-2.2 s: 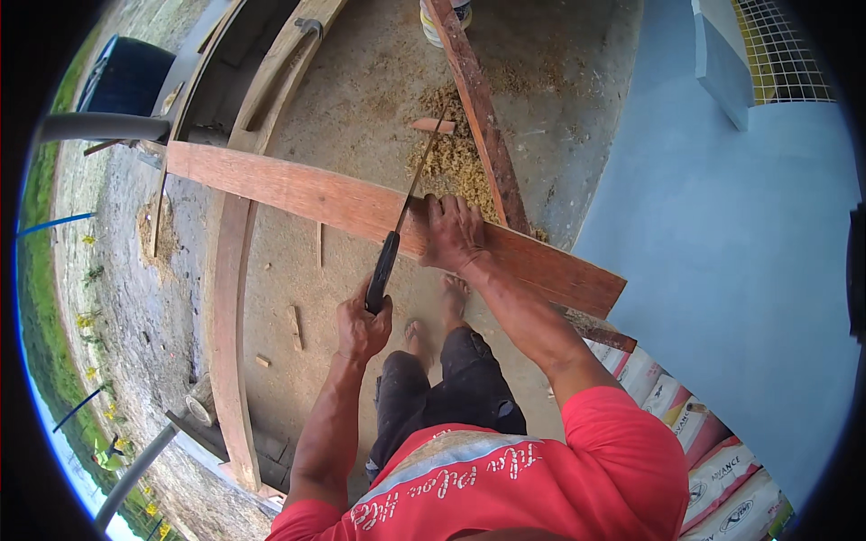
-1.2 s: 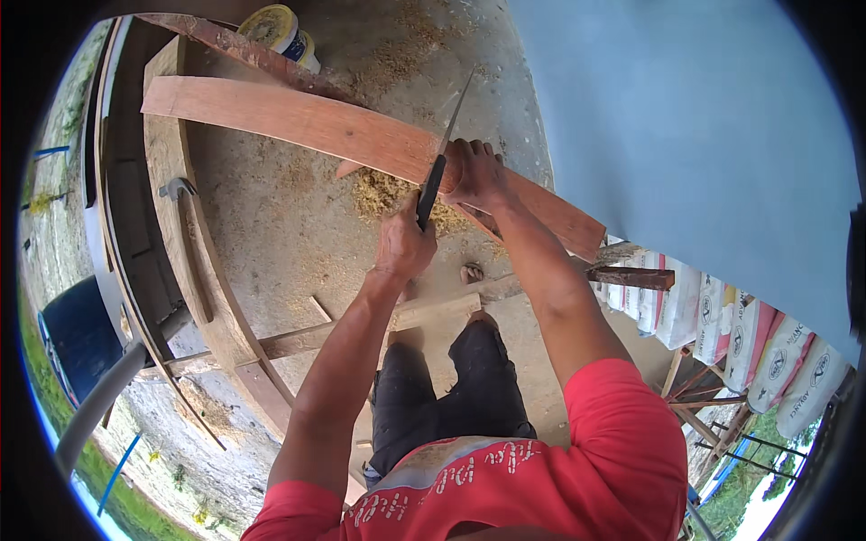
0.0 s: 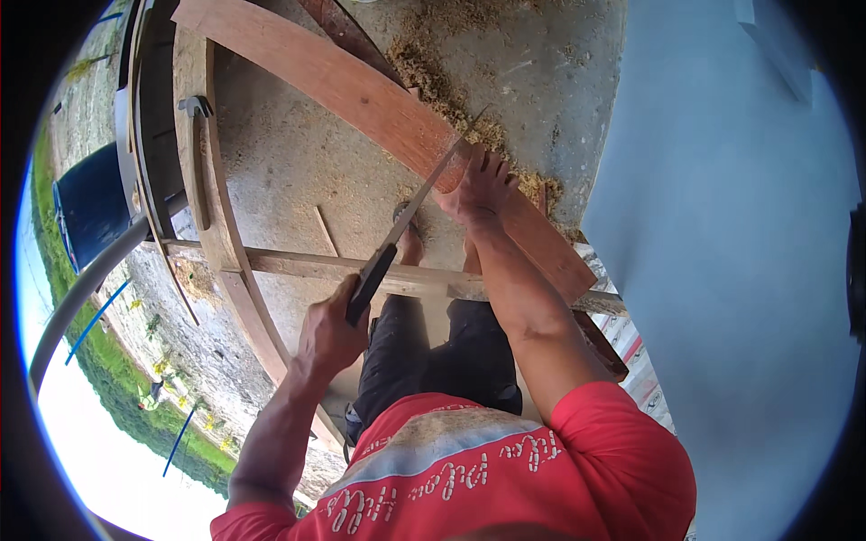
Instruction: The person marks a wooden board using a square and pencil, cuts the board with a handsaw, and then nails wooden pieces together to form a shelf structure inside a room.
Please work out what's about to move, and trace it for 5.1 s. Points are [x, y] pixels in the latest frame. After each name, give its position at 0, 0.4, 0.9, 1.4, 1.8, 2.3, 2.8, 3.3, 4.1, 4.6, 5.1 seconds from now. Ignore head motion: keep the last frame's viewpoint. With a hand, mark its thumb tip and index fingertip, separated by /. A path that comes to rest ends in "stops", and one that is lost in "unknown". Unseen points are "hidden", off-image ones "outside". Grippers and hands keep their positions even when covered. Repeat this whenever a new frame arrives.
handsaw with black handle: [410, 214] [390, 255] [390, 253] [391, 246] [435, 170] [441, 159] [432, 157] [422, 162] [390, 214] [446, 142] [437, 138]
long reddish wooden board: [399, 126] [407, 127] [407, 127] [407, 126] [394, 130] [391, 132] [394, 136] [392, 133] [406, 127] [371, 103] [381, 125]
left hand: [369, 296]/[362, 267] [354, 336]/[348, 300] [349, 336]/[344, 301] [347, 325]/[345, 291] [385, 253]/[384, 222] [392, 243]/[392, 216] [392, 233]/[389, 207] [381, 237]/[379, 211] [355, 269]/[355, 240] [431, 205]/[432, 184] [413, 204]/[406, 170]
right hand: [443, 192]/[480, 146] [445, 192]/[486, 148] [447, 192]/[485, 147] [448, 194]/[485, 148] [436, 195]/[475, 147] [437, 188]/[478, 145] [430, 194]/[469, 149] [436, 192]/[465, 147] [438, 190]/[470, 146] [450, 169]/[474, 145] [427, 179]/[460, 146]

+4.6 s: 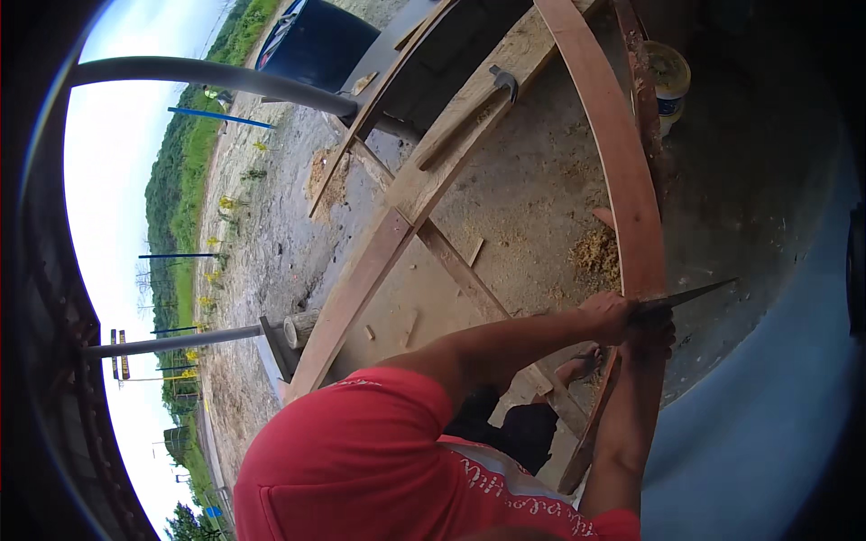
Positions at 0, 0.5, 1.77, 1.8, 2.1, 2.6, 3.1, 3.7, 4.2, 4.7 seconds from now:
handsaw with black handle: [670, 300] [668, 292] [679, 292] [682, 290] [582, 332] [572, 335] [563, 329] [569, 317] [566, 317] [558, 322]
long reddish wooden board: [636, 223] [635, 246] [634, 246] [632, 246] [646, 265] [649, 265] [647, 262] [651, 274] stops
left hand: [627, 330]/[635, 317] [621, 319]/[633, 293] [592, 324]/[610, 306] [611, 319]/[627, 301] [521, 354]/[546, 328] [500, 357]/[524, 332] [493, 348]/[520, 327] [515, 332]/[540, 312] [512, 331]/[535, 312] [497, 334]/[522, 315]
right hand: [640, 316]/[667, 314] [627, 309]/[662, 307] [626, 319]/[671, 310] [625, 317]/[669, 308] [629, 330]/[672, 323] stops

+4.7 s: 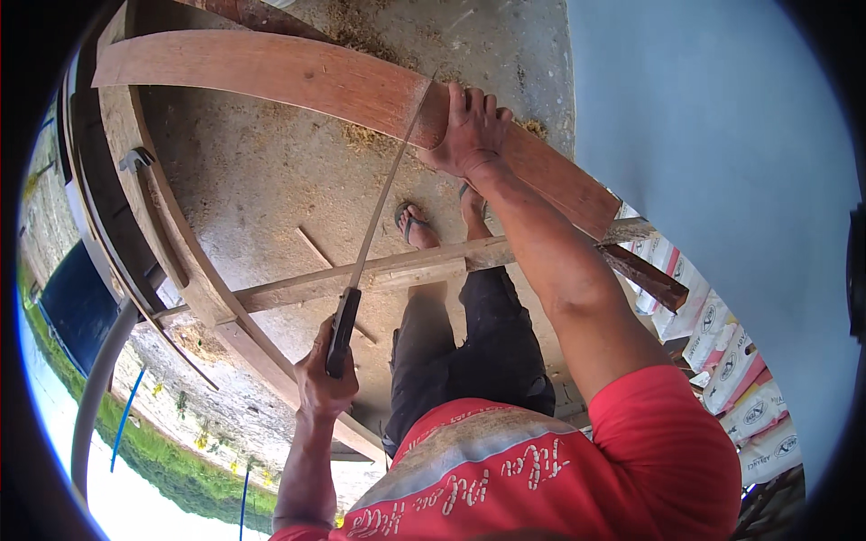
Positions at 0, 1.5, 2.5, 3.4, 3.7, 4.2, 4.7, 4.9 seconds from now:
handsaw with black handle: [364, 252] [378, 242] [374, 251] [377, 256] [416, 85] [407, 95] [396, 112] [373, 244]
long reddish wooden board: [376, 93] [365, 96] [364, 100] [370, 90] [355, 96] [346, 93] [351, 94] [376, 90]
left hand: [345, 333]/[334, 297] [364, 354]/[345, 309] [362, 366]/[344, 315] [371, 358]/[349, 320] [397, 172]/[380, 166] [391, 193]/[372, 179] [382, 199]/[367, 182] [360, 330]/[346, 302]
right hand: [434, 146]/[455, 86] [434, 153]/[452, 92] [428, 158]/[447, 97] [424, 155]/[452, 87] [406, 155]/[435, 85] [408, 149]/[440, 84] [408, 153]/[434, 86] [427, 150]/[455, 84]

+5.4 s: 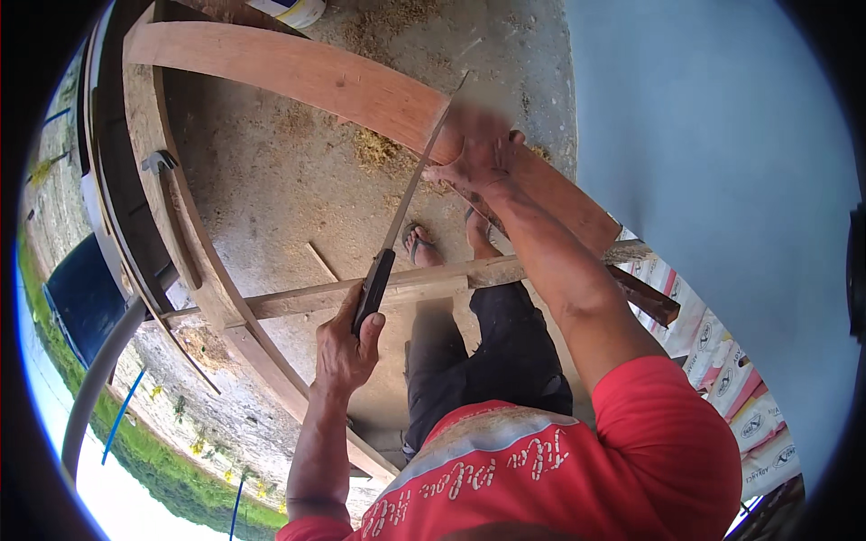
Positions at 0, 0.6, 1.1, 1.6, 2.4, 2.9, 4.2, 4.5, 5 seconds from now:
handsaw with black handle: [398, 220] [428, 102] [422, 113] [417, 123] [390, 265] [385, 264] [422, 109] [387, 250] [387, 245]
long reddish wooden board: [392, 104] [365, 104] [366, 106] [368, 109] [400, 105] [402, 106] [374, 113] [407, 105] [398, 104]
left hand: [387, 309]/[361, 278] [412, 192]/[399, 158] [393, 219]/[383, 185] [389, 230]/[381, 194] [367, 346]/[355, 309] [361, 348]/[349, 309] [397, 201]/[387, 170] [361, 329]/[350, 292] [360, 323]/[349, 288]
right hand: [439, 170]/[473, 105] [437, 165]/[461, 118] [435, 164]/[461, 117] [436, 161]/[461, 118] [458, 161]/[487, 121] [456, 162]/[486, 121] [429, 166]/[456, 124] [454, 158]/[484, 116] [452, 162]/[484, 114]

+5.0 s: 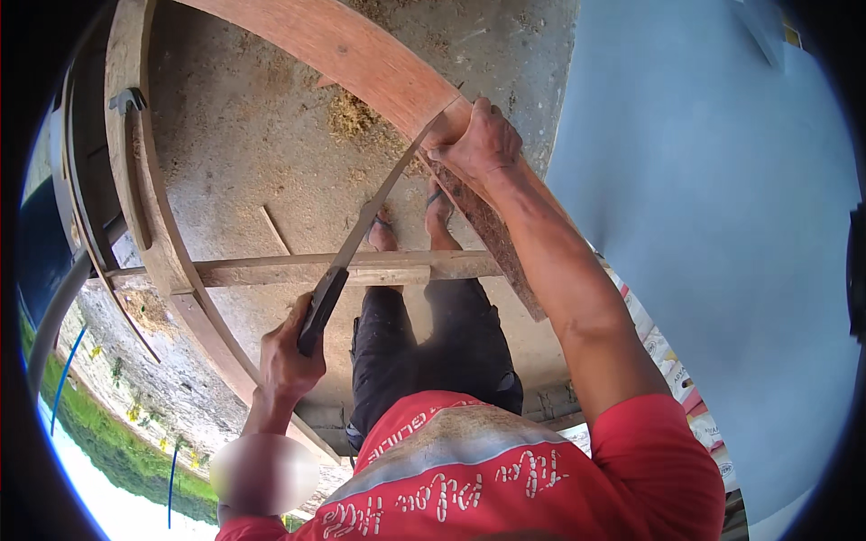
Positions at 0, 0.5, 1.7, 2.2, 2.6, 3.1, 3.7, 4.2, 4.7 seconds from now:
handsaw with black handle: [361, 230] [359, 230] [418, 117] [417, 117] [402, 107] [384, 125] [410, 128] [412, 120] [410, 128]
long reddish wooden board: [394, 83] [404, 85] [376, 86] [374, 90] [361, 83] [363, 81] [381, 84] [377, 85] [375, 89]
left hand: [324, 310]/[317, 271] [324, 305]/[325, 266] [368, 216]/[363, 181] [372, 217]/[366, 180] [359, 210]/[356, 177] [347, 220]/[340, 187] [355, 223]/[352, 189] [362, 218]/[359, 186] [365, 222]/[360, 189]
right hand: [437, 152]/[478, 110] [438, 149]/[480, 115] [422, 152]/[461, 113] [419, 143]/[461, 107] [415, 146]/[455, 108] [422, 141]/[450, 105] [428, 145]/[454, 108] stops

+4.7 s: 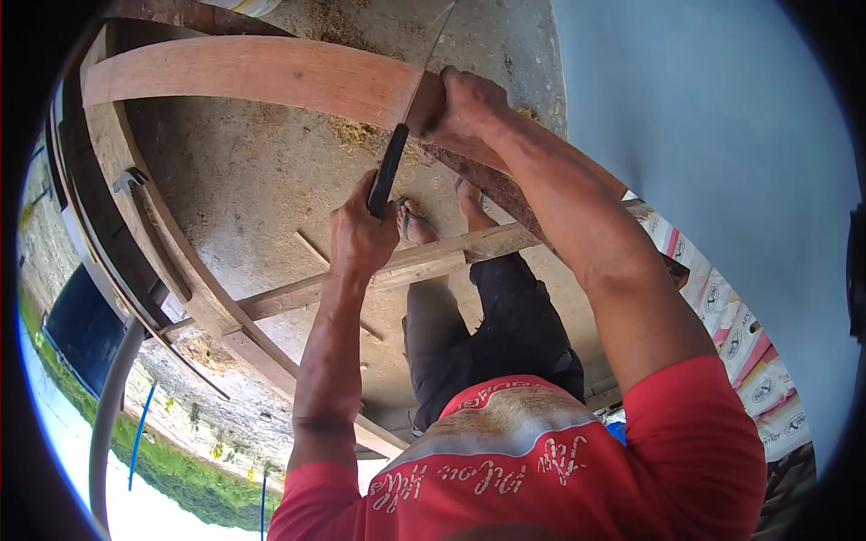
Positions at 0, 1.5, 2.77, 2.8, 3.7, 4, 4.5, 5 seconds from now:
handsaw with black handle: [407, 115] [394, 277] [428, 126] [429, 128] [430, 127] [407, 214] [405, 220] [385, 316]
long reddish wooden board: [364, 87] [394, 86] [383, 88] [383, 86] [383, 80] [393, 73] [388, 73] [308, 61]
left hand: [386, 218]/[374, 187] [378, 354]/[368, 323] [401, 219]/[391, 184] [401, 231]/[392, 197] [400, 232]/[390, 200] [384, 291]/[377, 263] [384, 293]/[377, 269] [377, 399]/[363, 380]
right hand: [436, 133]/[457, 84] [465, 140]/[490, 87] [448, 142]/[473, 85] [451, 142]/[476, 86] [453, 141]/[480, 86] [465, 138]/[491, 82] [462, 137]/[487, 80] [474, 130]/[490, 80]

